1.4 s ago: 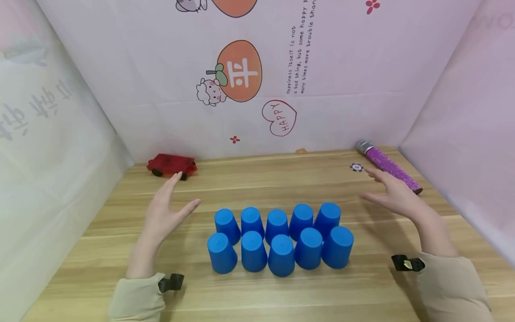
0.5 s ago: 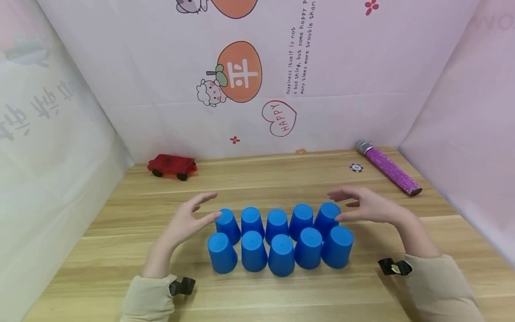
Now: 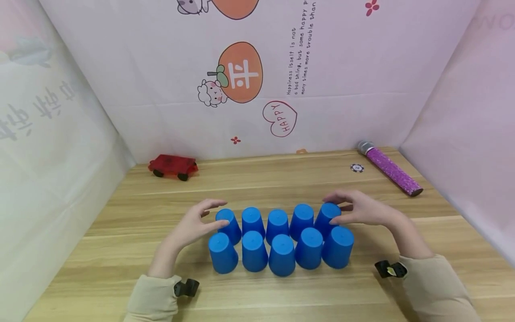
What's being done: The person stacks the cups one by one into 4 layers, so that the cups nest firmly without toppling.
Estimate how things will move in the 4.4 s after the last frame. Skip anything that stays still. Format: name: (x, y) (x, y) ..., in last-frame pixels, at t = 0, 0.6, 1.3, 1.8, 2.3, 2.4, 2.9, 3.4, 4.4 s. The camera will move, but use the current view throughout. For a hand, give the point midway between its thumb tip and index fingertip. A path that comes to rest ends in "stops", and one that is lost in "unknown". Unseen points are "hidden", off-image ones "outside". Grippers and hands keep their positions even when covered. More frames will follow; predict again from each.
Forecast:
blue plastic cup: (327, 218) (327, 219) (328, 217) (324, 208) (309, 195) (306, 195) (292, 196) (286, 200) (285, 200)
right hand: (332, 211) (331, 213) (332, 212) (326, 199) (311, 187) (308, 186) (294, 188) (288, 192) (294, 182)

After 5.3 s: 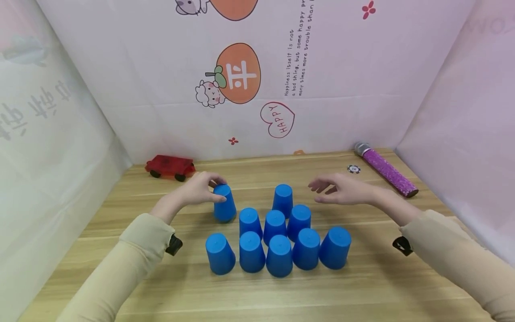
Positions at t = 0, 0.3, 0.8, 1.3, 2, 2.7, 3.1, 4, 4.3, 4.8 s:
blue plastic cup: (224, 203) (233, 198) (250, 198) (258, 201) stops
blue plastic cup: (299, 221) (299, 221) (299, 221) (299, 221) (300, 221) (300, 220) (306, 214) (313, 199) (308, 201) (306, 200)
left hand: (231, 192) (240, 187) (259, 189) (267, 192) (271, 193) (265, 184) (252, 178) (240, 204) (248, 210) (254, 214)
right hand: (316, 194) (317, 204) (313, 213) (309, 215) (304, 214) (303, 215) (311, 206) (317, 191) (312, 192) (310, 192)

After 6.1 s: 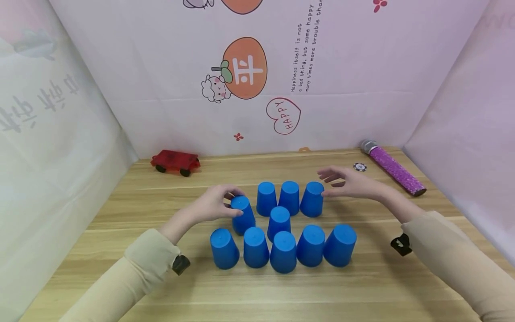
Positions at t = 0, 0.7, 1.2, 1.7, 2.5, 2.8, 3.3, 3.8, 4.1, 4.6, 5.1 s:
blue plastic cup: (243, 216) (238, 203) (242, 201) stops
blue plastic cup: (340, 245) (340, 245) (340, 245) (340, 245) (340, 245) (340, 246) (344, 241) (357, 222) (360, 202) (334, 173) (312, 168)
left hand: (250, 205) (244, 192) (248, 190) (250, 190) (251, 191) (251, 191) (249, 189) (226, 181) (211, 189) (198, 210) (214, 224)
right hand: (326, 183) (354, 198) (363, 216) (359, 230) (349, 236) (347, 236) (353, 231) (367, 211) (370, 191) (343, 163) (318, 157)

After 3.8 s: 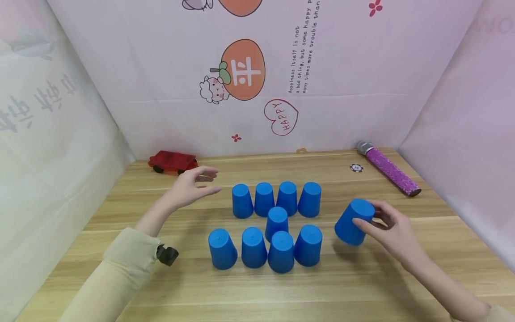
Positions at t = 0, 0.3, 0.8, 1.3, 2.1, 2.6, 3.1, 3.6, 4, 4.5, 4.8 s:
blue plastic cup: (354, 222) (357, 201) (331, 173) (309, 168) (303, 175) stops
blue plastic cup: (223, 249) (223, 249) (223, 249) (223, 249) (223, 249) (223, 249) (221, 248) (214, 237) (212, 214) (229, 182) (237, 174)
left hand: (224, 181) (209, 189) (197, 210) (213, 224) (232, 236) (229, 237) (226, 238) (219, 222) (218, 201) (234, 169) (242, 161)
right hand: (363, 211) (366, 191) (340, 163) (316, 157) (309, 164) (308, 165) (311, 162) (331, 160) (338, 179) (332, 214) (326, 226)

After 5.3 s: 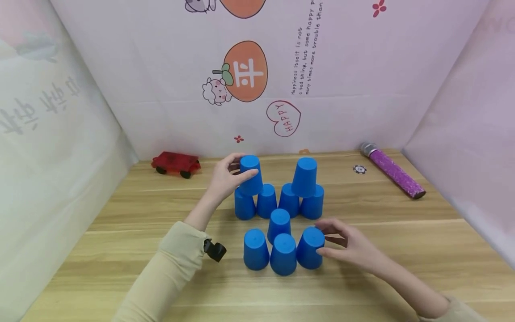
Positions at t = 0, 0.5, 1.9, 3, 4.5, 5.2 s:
blue plastic cup: (311, 248) (310, 248) (316, 246) (345, 142) (280, 172) (279, 177)
left hand: (256, 162) (259, 165) (249, 166) (240, 209) unknown
right hand: (321, 236) (317, 236) (324, 232) (357, 128) (281, 161) (282, 165)

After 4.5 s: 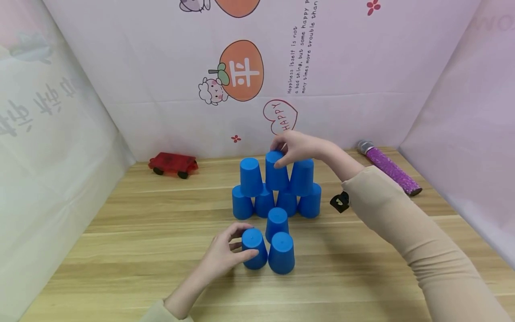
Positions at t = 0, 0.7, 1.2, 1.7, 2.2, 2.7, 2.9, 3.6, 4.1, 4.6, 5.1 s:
blue plastic cup: hidden (254, 249) (253, 248) (246, 234) (239, 194) (244, 161) (247, 154) (256, 140) (260, 141) stops
right hand: (278, 159) (279, 164) (278, 156) (315, 125) (337, 166) (318, 211) (308, 224) (289, 240) (284, 242) (285, 242) (295, 234)

